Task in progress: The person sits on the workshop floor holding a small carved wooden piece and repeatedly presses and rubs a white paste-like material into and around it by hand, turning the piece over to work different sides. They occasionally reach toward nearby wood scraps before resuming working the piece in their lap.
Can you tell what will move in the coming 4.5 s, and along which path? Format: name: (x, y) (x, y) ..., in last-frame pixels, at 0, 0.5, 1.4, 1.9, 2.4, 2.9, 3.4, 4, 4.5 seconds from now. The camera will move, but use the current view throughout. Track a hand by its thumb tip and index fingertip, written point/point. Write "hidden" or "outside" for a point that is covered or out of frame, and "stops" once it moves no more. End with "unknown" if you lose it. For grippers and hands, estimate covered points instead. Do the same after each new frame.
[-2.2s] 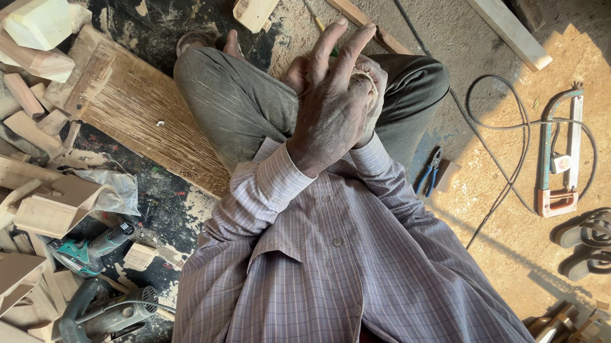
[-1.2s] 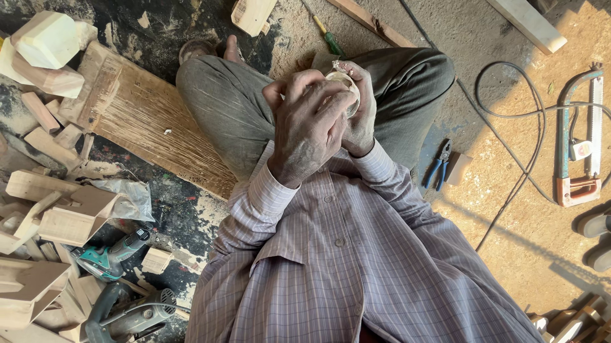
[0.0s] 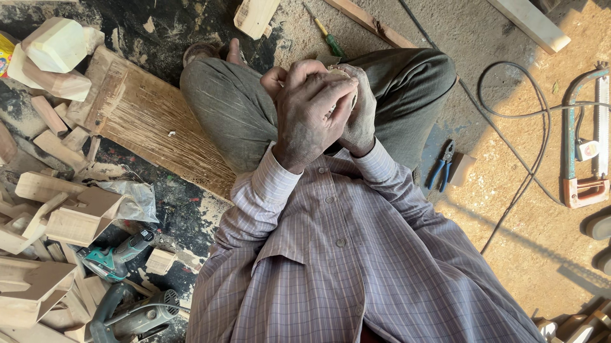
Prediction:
small clear plastic cup crusted with white glue: (346, 93) (339, 96) (347, 95) (351, 96) (350, 97) (345, 110) (367, 110) (361, 80) (348, 65)
white scrap of dried glue: hidden hidden hidden hidden (344, 92) (328, 102) (264, 60) (145, 109) (192, 118)
left hand: (357, 91)/(354, 82) (337, 77)/(336, 77) (357, 111)/(344, 95) (349, 97)/(340, 88) (333, 95)/(324, 89) (318, 84)/(313, 79) (246, 70)/(240, 69) (140, 116)/(138, 108) (177, 116)/(177, 126)
right hand: (323, 95)/(334, 72) (317, 100)/(334, 75) (333, 107)/(350, 70) (330, 95)/(348, 72) (325, 104)/(349, 73) (332, 118)/(344, 87) (341, 124)/(368, 84) (337, 98)/(357, 62) (327, 84)/(341, 50)

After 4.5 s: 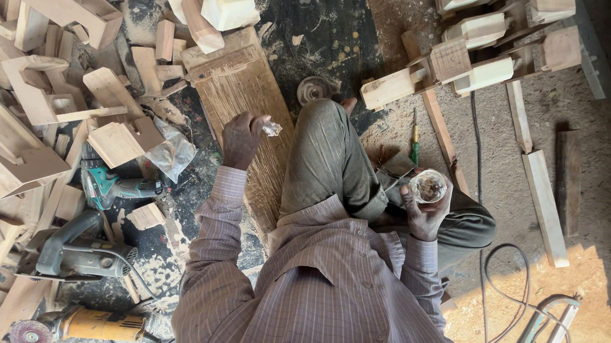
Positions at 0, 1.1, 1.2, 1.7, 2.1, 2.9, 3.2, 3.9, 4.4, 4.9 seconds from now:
small clear plastic cup crusted with white glue: (429, 187) (420, 178) (417, 178) (415, 174) (427, 175) (439, 184) (441, 196) (414, 212) (415, 226) (411, 205)
white scrap of dried glue: (272, 128) hidden hidden outside hidden hidden hidden hidden hidden hidden
right hand: (403, 188)/(430, 173) (398, 181)/(421, 166) (396, 181)/(419, 165) (394, 178)/(416, 162) (403, 177)/(428, 161) (434, 210)/(475, 167) (458, 207)/(487, 195) (447, 237)/(449, 209) (461, 214)/(471, 216) (475, 209)/(469, 195)

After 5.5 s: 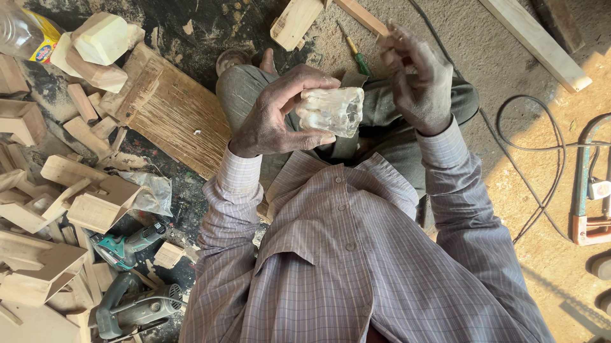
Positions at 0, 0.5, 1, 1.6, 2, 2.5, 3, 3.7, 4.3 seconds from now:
small clear plastic cup crusted with white glue: (330, 111) (330, 114) (325, 108) (329, 108) (334, 108) (324, 100) (323, 101) (325, 93) (342, 101)
left hand: (331, 145)/(335, 85) (331, 143)/(331, 90) (324, 138)/(321, 84) (329, 136)/(318, 86) (336, 132)/(323, 94) (327, 129)/(310, 73) (320, 123)/(307, 65) (295, 86)/(320, 72) (331, 84)/(346, 69)
right hand: (384, 56)/(392, 40) (360, 121)/(372, 52) (359, 103)/(373, 53) (367, 104)/(379, 60) (352, 103)/(382, 60) (365, 94)/(378, 64) (363, 114)/(356, 92) (368, 116)/(346, 108) (343, 131)/(356, 119)

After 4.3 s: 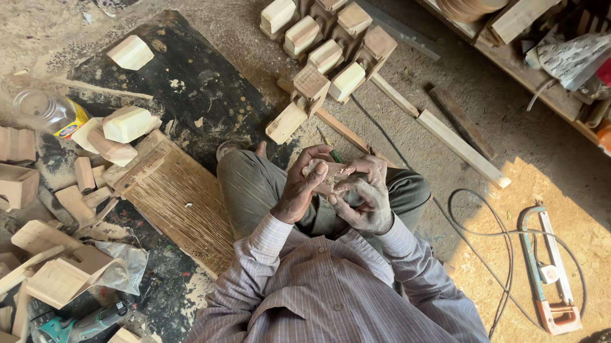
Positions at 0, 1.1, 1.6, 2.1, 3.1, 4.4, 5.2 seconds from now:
small clear plastic cup crusted with white glue: (327, 177) (327, 170) (326, 153) (321, 179) (315, 190) (306, 184) (280, 188)
left hand: (319, 164)/(330, 156) (310, 160)/(324, 156) (310, 142)/(324, 145) (301, 166)/(315, 167) (308, 174)/(318, 167) (302, 172)/(306, 166) (263, 171)/(277, 160)
right hand: (328, 201)/(338, 191) (316, 187)/(323, 180) (316, 169)/(323, 162) (314, 199)/(328, 198) (310, 234)/(321, 218) (323, 194)/(330, 197) (357, 172)/(356, 173)

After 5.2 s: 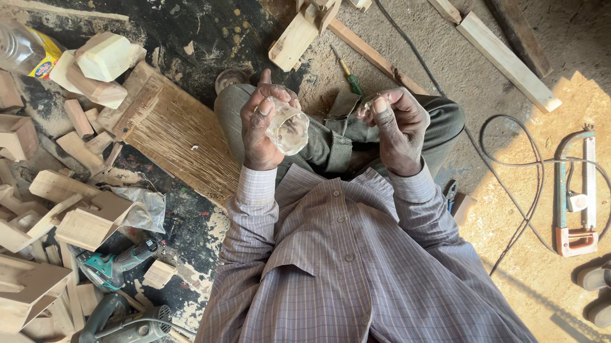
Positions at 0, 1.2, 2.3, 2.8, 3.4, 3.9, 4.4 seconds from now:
small clear plastic cup crusted with white glue: (286, 128) (312, 95) (360, 97) (373, 116) (366, 116) (363, 111) (367, 99)
left hand: (264, 109)/(281, 92) (318, 122)/(290, 72) (377, 118)/(347, 80) (380, 143)/(379, 123) (389, 120)/(381, 116) (378, 116)/(380, 110) (383, 108)/(376, 110)
right hand: (379, 104)/(377, 105) (357, 75)/(363, 79) (378, 75)/(338, 70) (385, 75)/(349, 87) (377, 78)/(354, 77) (376, 72)/(345, 77) (359, 95)/(351, 67)

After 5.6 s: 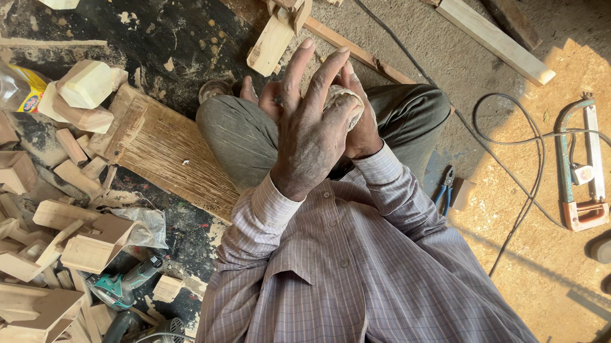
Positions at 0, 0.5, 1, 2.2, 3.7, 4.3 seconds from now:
small clear plastic cup crusted with white glue: (346, 106) (344, 107) (343, 105) (337, 106) (340, 95) (336, 85)
left hand: (360, 103)/(351, 109) (355, 105)/(350, 97) (357, 98)/(349, 100) (342, 101)/(339, 100) (344, 97)/(340, 93) (330, 91)/(324, 87)
right hand: (355, 70)/(325, 67) (349, 73)/(316, 83) (345, 83)/(322, 75) (351, 78)/(322, 88) (341, 80)/(334, 69) (353, 59)/(325, 68)

